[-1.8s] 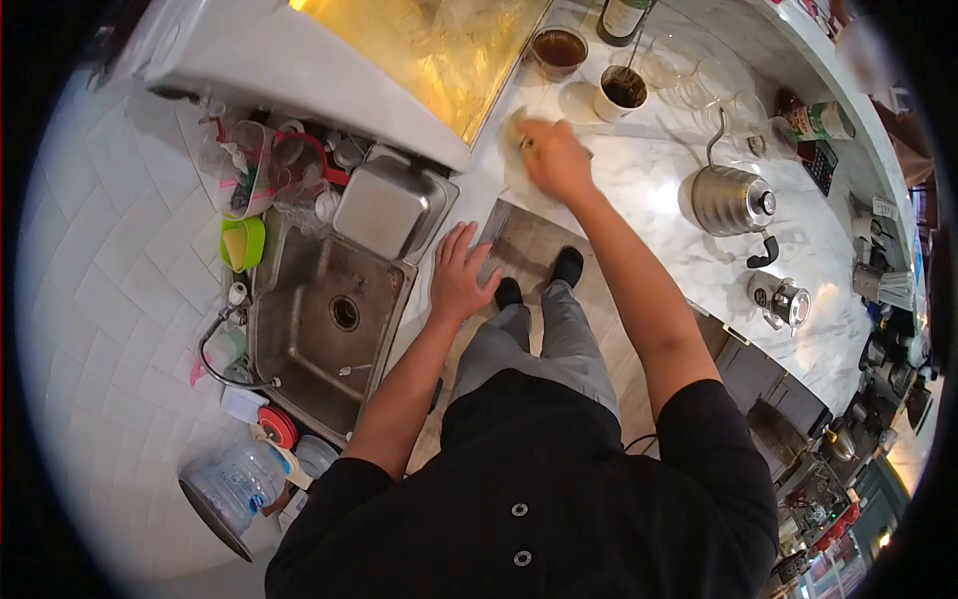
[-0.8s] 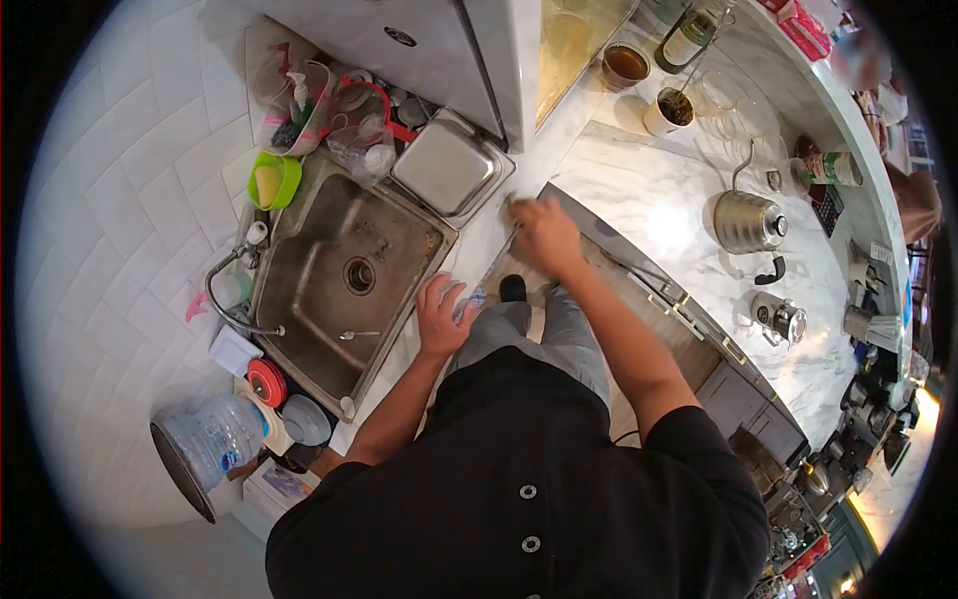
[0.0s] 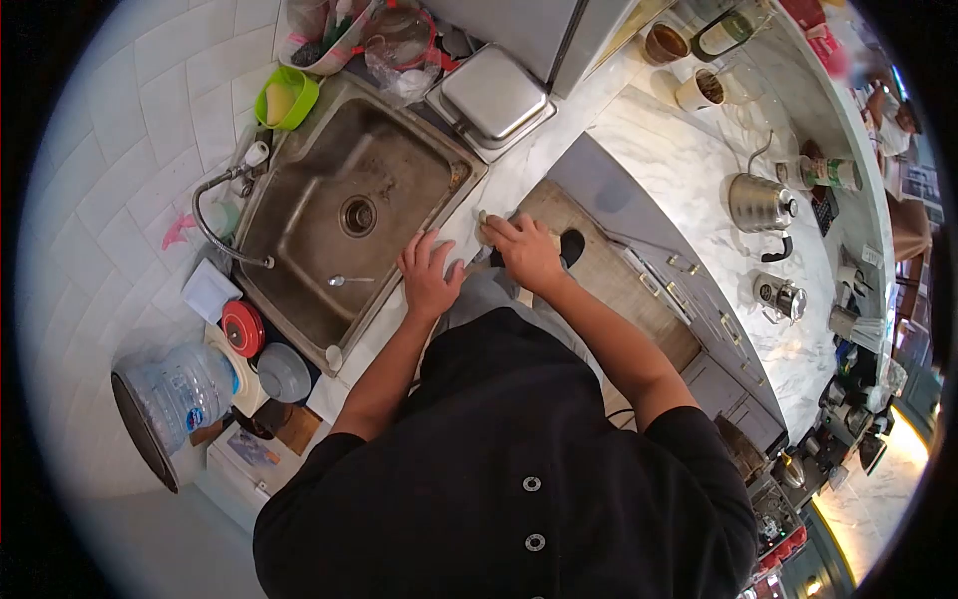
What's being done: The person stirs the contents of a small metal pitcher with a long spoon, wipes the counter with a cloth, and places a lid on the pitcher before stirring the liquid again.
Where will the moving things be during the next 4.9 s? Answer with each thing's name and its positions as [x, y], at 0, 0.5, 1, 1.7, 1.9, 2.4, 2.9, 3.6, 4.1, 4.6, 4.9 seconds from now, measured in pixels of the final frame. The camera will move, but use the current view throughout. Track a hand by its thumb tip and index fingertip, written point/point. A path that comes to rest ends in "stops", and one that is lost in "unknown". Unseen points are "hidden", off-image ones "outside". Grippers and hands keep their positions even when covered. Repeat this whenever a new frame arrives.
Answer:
olive-yellow cloth: [485, 226] [675, 190] [699, 165] [671, 147] [680, 151] [686, 170] [686, 170] [686, 170] [686, 170] [689, 170] [681, 169]
small metal pitcher: [780, 297] [780, 297] [780, 297] [780, 297] [780, 297] [780, 297] [780, 297] [776, 296] [753, 277] [724, 223] [724, 206]
round metal lid: [792, 301] [792, 301] [792, 301] [792, 301] [792, 301] [792, 301] [792, 301] [786, 300] [764, 279] [737, 223] [736, 204]
left hand: [459, 266]/[452, 246] [475, 260]/[472, 241] [618, 165]/[622, 144] [638, 137]/[641, 117] [645, 145]/[650, 126] [707, 200]/[714, 184] [756, 295]/[765, 283] [786, 292]/[783, 283] [761, 280]/[756, 273] [705, 193]/[711, 155] [687, 174]/[698, 156]
right hand: [505, 251]/[487, 230] [672, 195]/[689, 183] [704, 178]/[713, 156] [678, 162]/[687, 135] [682, 168]/[694, 142] [750, 248]/[745, 239] [773, 338]/[770, 334] [770, 319]/[759, 318] [753, 303]/[743, 306] [736, 255]/[725, 259] [733, 233]/[719, 235]

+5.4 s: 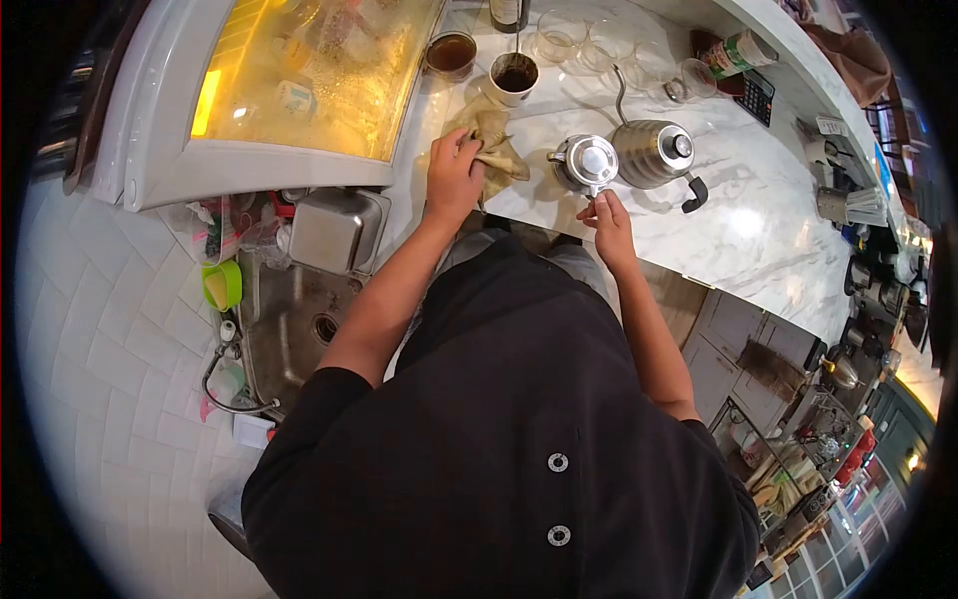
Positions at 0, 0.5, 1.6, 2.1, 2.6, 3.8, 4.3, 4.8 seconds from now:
small metal pitcher: [585, 165] [560, 155] [562, 155] [563, 155] [564, 154] [562, 155] [563, 152] [570, 148]
round metal lid: [593, 159] [568, 148] [606, 138] [607, 194] stops
left hand: [473, 160]/[473, 140] [497, 177]/[491, 144] [527, 159]/[525, 142] [511, 188]/[506, 165] [536, 158]/[535, 140] [534, 153]/[532, 162] [534, 152]/[531, 161] [538, 144]/[535, 155]
right hand: [599, 196]/[588, 206] [577, 185]/[567, 195] [622, 167]/[630, 165] [628, 209]/[626, 210] [627, 205]/[622, 205] [586, 189]/[575, 185] [587, 190]/[576, 189] [593, 206]/[588, 194]

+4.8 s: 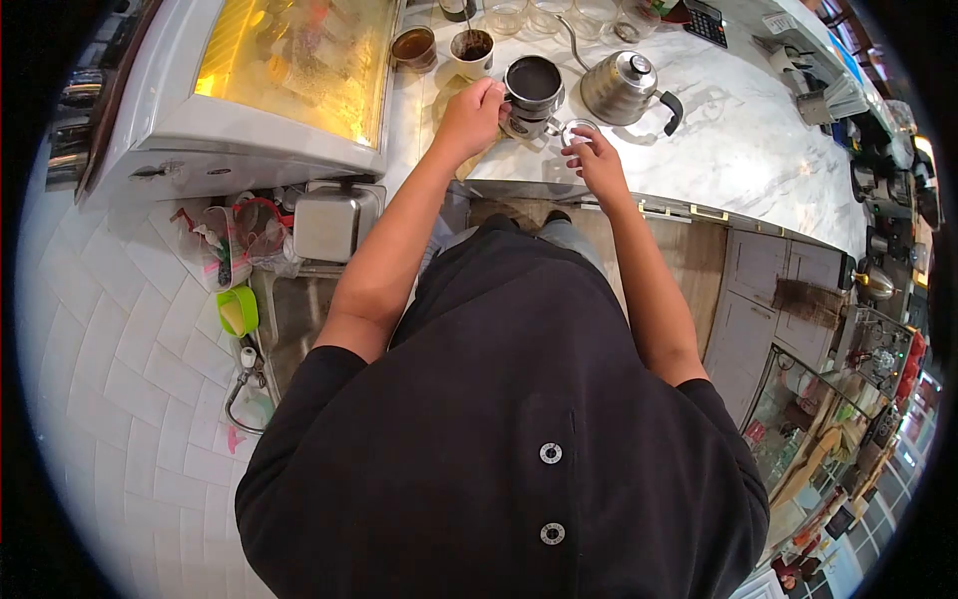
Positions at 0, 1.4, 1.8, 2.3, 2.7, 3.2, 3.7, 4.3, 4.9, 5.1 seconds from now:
long metal bar spoon: [467, 18] [467, 18] [467, 18] [467, 18] [467, 18] [467, 18] [464, 8] outside [632, 73] [617, 84]
left hand: [501, 87]/[504, 102] [505, 98]/[507, 110] [502, 99]/[506, 111] [503, 102]/[505, 114] [503, 104]/[504, 112] [463, 137]/[460, 132] [470, 124]/[464, 120] [489, 119]/[482, 112] [502, 113]/[501, 122] [501, 110]/[502, 119]
right hand: [574, 141]/[568, 134] [601, 160]/[597, 153] unknown

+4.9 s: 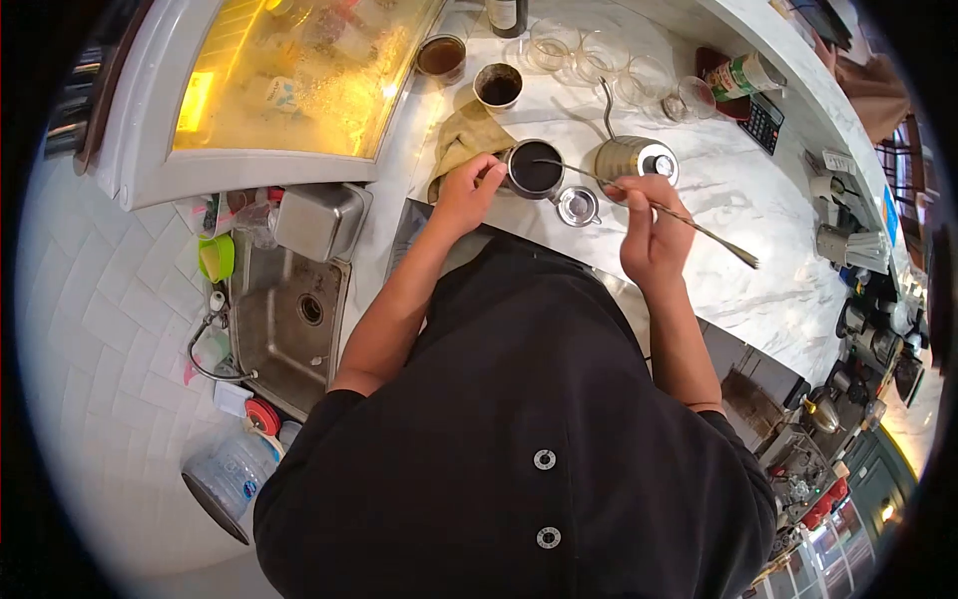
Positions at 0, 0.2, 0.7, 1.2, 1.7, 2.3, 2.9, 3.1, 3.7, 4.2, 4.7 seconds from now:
long metal bar spoon: [641, 199] [622, 202] [600, 221] [607, 230] [602, 236] [606, 233] [612, 224] [596, 222] [593, 223] [596, 220] [599, 217]
right hand: [627, 190]/[622, 188] [600, 194]/[599, 187] [567, 202]/[564, 190] [580, 214]/[575, 201] [572, 222]/[568, 209] [574, 221]/[570, 208] [584, 208]/[578, 197] [563, 203]/[556, 191] stops

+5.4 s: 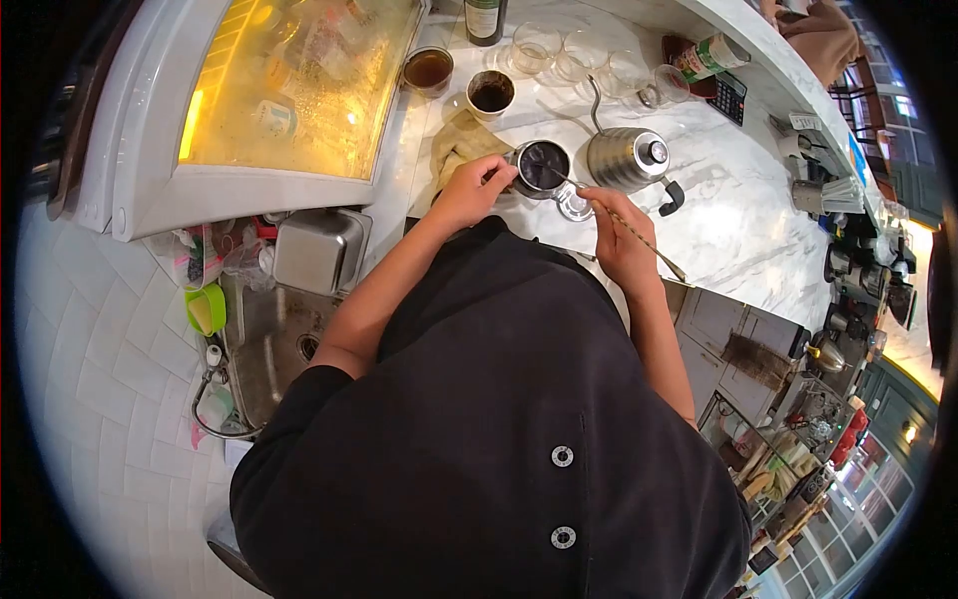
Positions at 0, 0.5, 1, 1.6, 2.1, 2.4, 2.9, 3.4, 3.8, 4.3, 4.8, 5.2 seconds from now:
long metal bar spoon: [612, 214] [608, 214] [604, 215] [604, 212] [634, 225] [629, 211] [624, 211] [604, 141] [632, 164] [591, 153] [638, 159] [612, 172]
right hand: [593, 205]/[586, 194] [585, 204]/[578, 192] [584, 202]/[577, 191] [581, 201]/[574, 190] [616, 214]/[602, 205] [612, 201]/[602, 191] [602, 202]/[603, 194] [593, 142]/[584, 143] [628, 161]/[633, 159] [581, 161]/[587, 150] [648, 155]/[651, 142] [610, 167]/[614, 158]

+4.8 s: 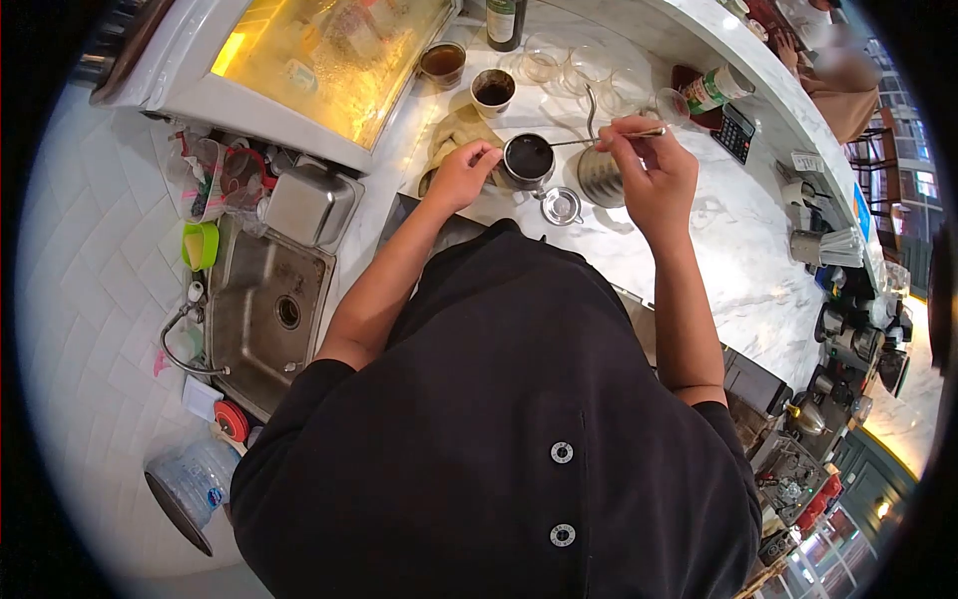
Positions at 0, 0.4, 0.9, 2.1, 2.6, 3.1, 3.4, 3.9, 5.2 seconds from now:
long metal bar spoon: [599, 139] [564, 139] [600, 130] [600, 144] [552, 129] [599, 124] [595, 148] [569, 129] [584, 148]
right hand: [608, 135]/[614, 125] [561, 133]/[567, 127] [625, 116]/[631, 116] [618, 138]/[625, 130] [552, 121]/[562, 110] [637, 107]/[646, 104] [616, 135]/[633, 135] [584, 102]/[591, 91] [583, 145]/[582, 136]

